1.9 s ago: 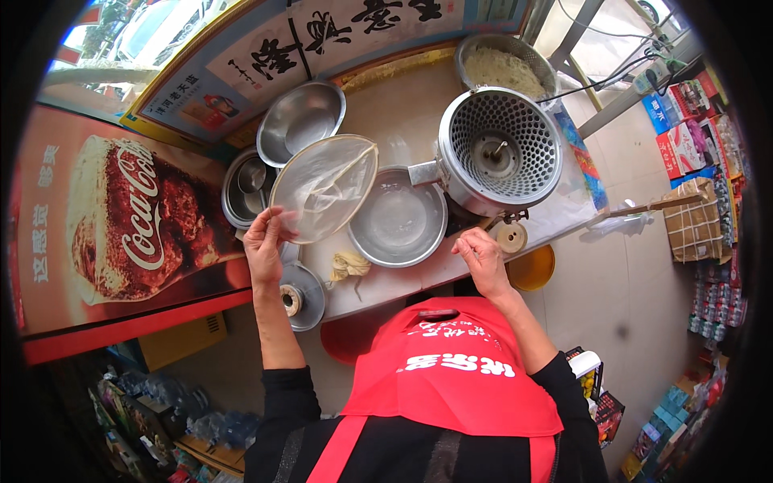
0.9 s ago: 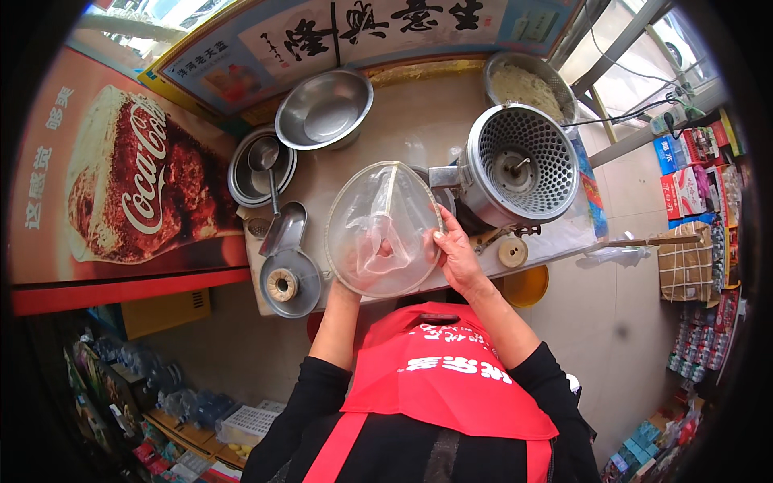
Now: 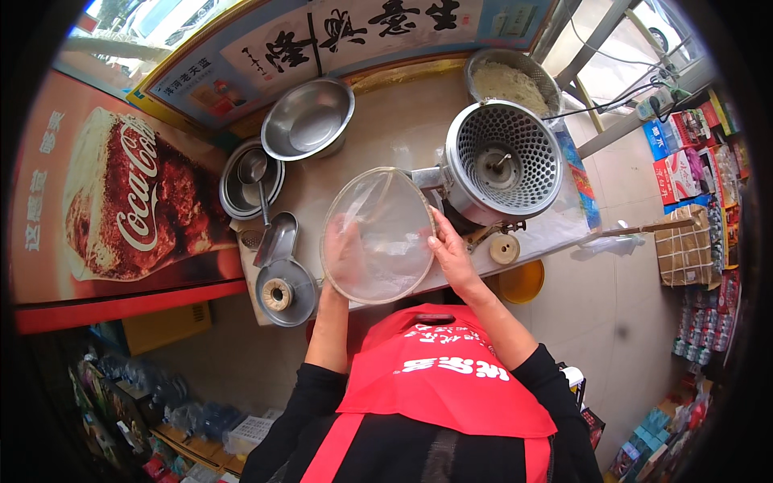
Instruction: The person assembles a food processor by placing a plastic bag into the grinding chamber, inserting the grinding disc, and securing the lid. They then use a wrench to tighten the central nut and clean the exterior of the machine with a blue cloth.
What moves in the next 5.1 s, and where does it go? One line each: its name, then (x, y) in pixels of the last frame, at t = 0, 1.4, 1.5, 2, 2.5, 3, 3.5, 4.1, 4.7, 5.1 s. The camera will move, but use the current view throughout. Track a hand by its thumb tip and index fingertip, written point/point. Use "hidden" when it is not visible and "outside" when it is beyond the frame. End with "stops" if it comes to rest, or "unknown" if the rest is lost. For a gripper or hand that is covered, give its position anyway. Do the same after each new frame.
white mesh filter bag with ring: (379, 235) (445, 172) (453, 184) (515, 168) (522, 170) (499, 158) stops
left hand: (351, 224)/(351, 217) (475, 215)/(477, 187) (465, 206)/(474, 183) (466, 165)/(447, 133) (484, 160)/(471, 139) (463, 143)/(460, 116) (465, 151)/(465, 129) (464, 145)/(461, 140) (463, 137)/(465, 134) (460, 137)/(464, 126)
right hand: (424, 238)/(430, 207) (477, 234)/(466, 206) (501, 220)/(492, 190) (566, 190)/(556, 163) (556, 188)/(573, 146) (535, 169)/(531, 136) (531, 171)/(531, 146) (530, 157)/(525, 134) (527, 152)/(523, 130) (527, 152)/(522, 129)

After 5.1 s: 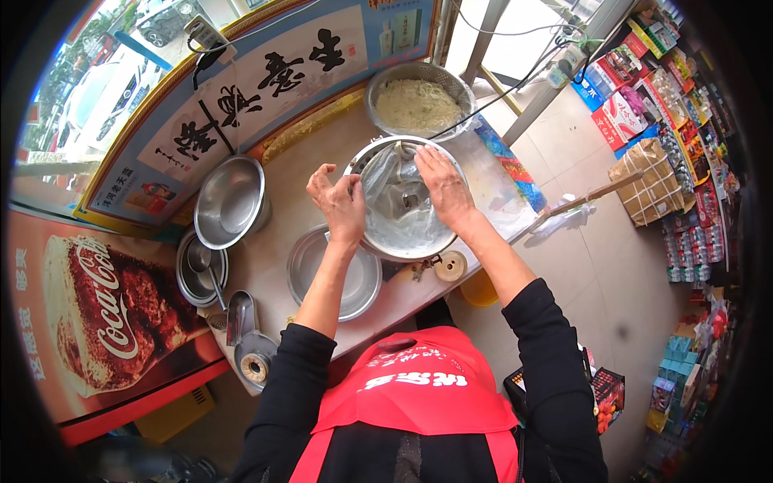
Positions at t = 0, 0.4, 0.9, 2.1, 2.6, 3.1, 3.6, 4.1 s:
white mesh filter bag with ring: (403, 198) (402, 198) (404, 198) (419, 196) (413, 197) (412, 196) (403, 195) (403, 195)
left hand: (358, 188)/(359, 176) (358, 179)/(380, 149) (382, 151)/(398, 132) (408, 146)/(413, 137) (408, 147)/(413, 138) (408, 147)/(412, 138) (395, 222)/(402, 206) (389, 221)/(383, 219)
right hand: (430, 177)/(419, 155) (430, 179)/(420, 155) (431, 178)/(421, 154) (401, 229)/(410, 221) (378, 223)/(393, 229) (371, 220)/(386, 227) (407, 233)/(428, 221) (398, 227)/(405, 222)

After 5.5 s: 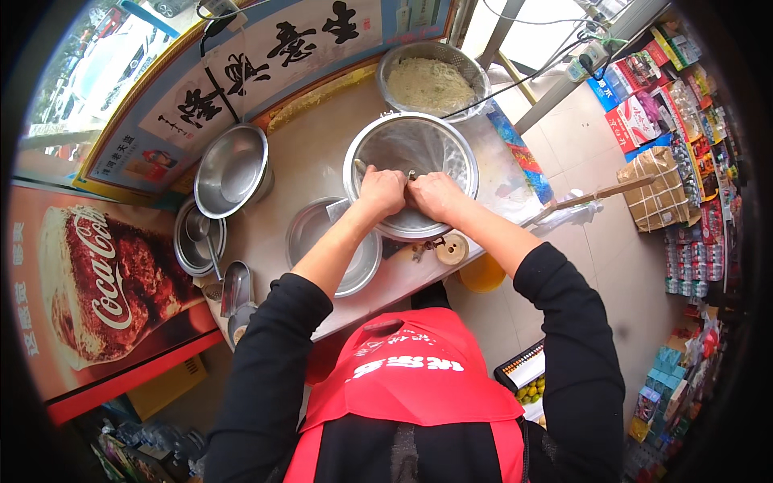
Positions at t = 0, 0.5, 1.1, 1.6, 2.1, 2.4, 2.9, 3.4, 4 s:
beige grinding disc: (452, 249) (452, 249) (452, 249) (452, 249) (452, 249) (415, 254) (354, 262) (344, 258) (337, 224)
left hand: (396, 193)/(396, 193) (388, 197)/(394, 188) (385, 196)/(387, 189) (382, 194)/(390, 187) (342, 186)/(342, 167) (286, 296)/(278, 286) (298, 330)/(296, 323) (318, 321)/(320, 313) (325, 221)/(326, 216)
right hand: (408, 197)/(418, 199) (420, 173)/(429, 173) (423, 204)/(421, 186) (423, 201)/(421, 184) (454, 253)/(463, 238) (448, 269)/(451, 256) (365, 257)/(368, 254) (348, 253)/(350, 248) (352, 233)/(353, 215)

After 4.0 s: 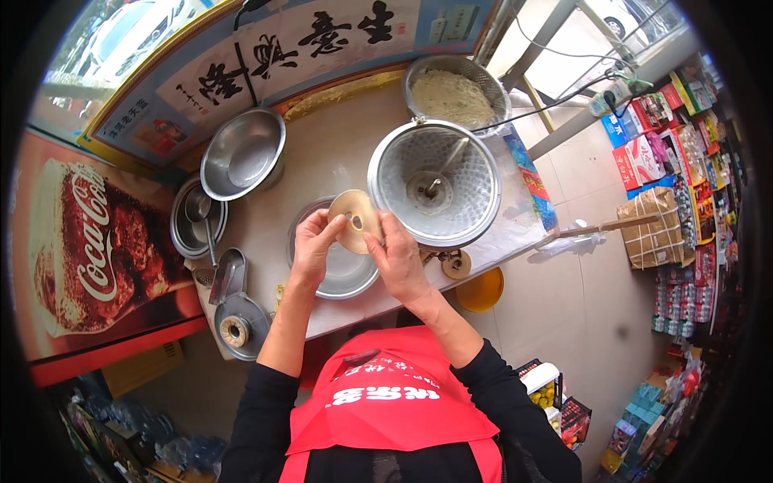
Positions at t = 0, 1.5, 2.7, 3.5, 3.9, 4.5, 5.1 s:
beige grinding disc: (356, 222) (430, 186) (427, 188) stops
left hand: (341, 218)/(342, 212) (415, 175)/(412, 171) (397, 205)/(405, 207) (403, 213)/(419, 214) (405, 199)/(411, 198) (405, 202)/(413, 203) (408, 207)/(418, 203)
right hand: (370, 233)/(373, 214) (437, 199)/(434, 200) (437, 192)/(435, 191) (432, 180)/(431, 179) (433, 179)/(432, 180) (431, 187)/(433, 182) (434, 188)/(434, 180)

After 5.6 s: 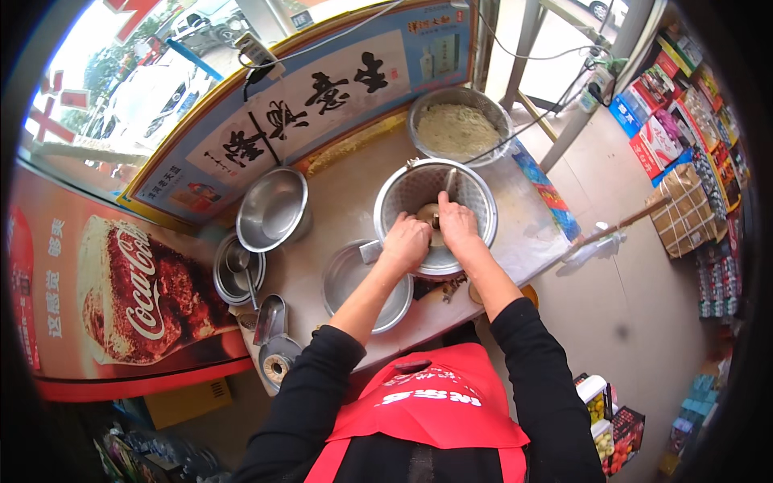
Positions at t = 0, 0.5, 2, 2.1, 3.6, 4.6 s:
tan grinding disc with notched hole: (475, 292) hidden hidden hidden (457, 310) (376, 290)
left hand: (421, 242)/(423, 245) (409, 232)/(418, 235) (413, 237)/(428, 232) (413, 237)/(428, 231) (321, 353)/(325, 341) (347, 368)/(352, 357)
right hand: (446, 210)/(446, 203) (441, 213)/(444, 210) (440, 214)/(439, 212) (441, 209)/(437, 207) (445, 313)/(452, 307) (373, 288)/(373, 293)

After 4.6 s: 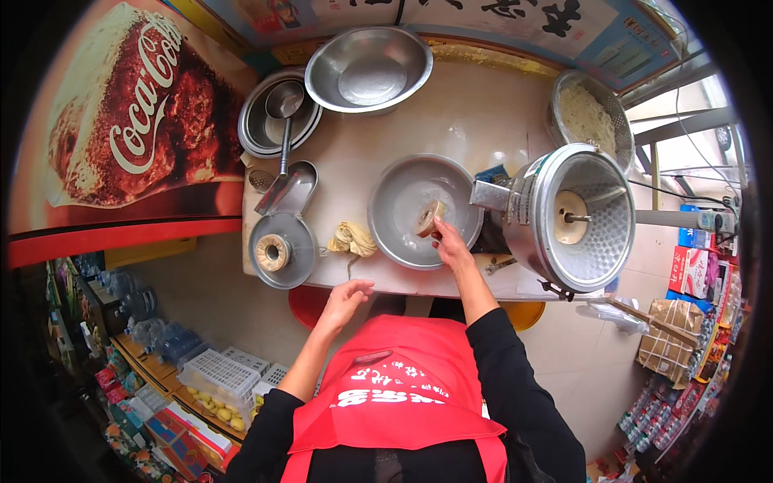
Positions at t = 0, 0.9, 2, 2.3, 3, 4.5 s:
tan grinding disc with notched hole: (429, 219) (447, 217) (511, 249) (575, 257) (561, 210) (563, 214)
left hand: (362, 294)/(373, 284) (441, 231)/(435, 211) (467, 237)/(521, 201) (517, 259)/(540, 188) (536, 261)/(544, 224) (541, 292)/(554, 231)
right hand: (431, 217)/(425, 220) (502, 226)/(459, 178) (538, 265)/(522, 204) (618, 275)/(572, 218) (552, 203)/(599, 187) (558, 251)/(556, 237)

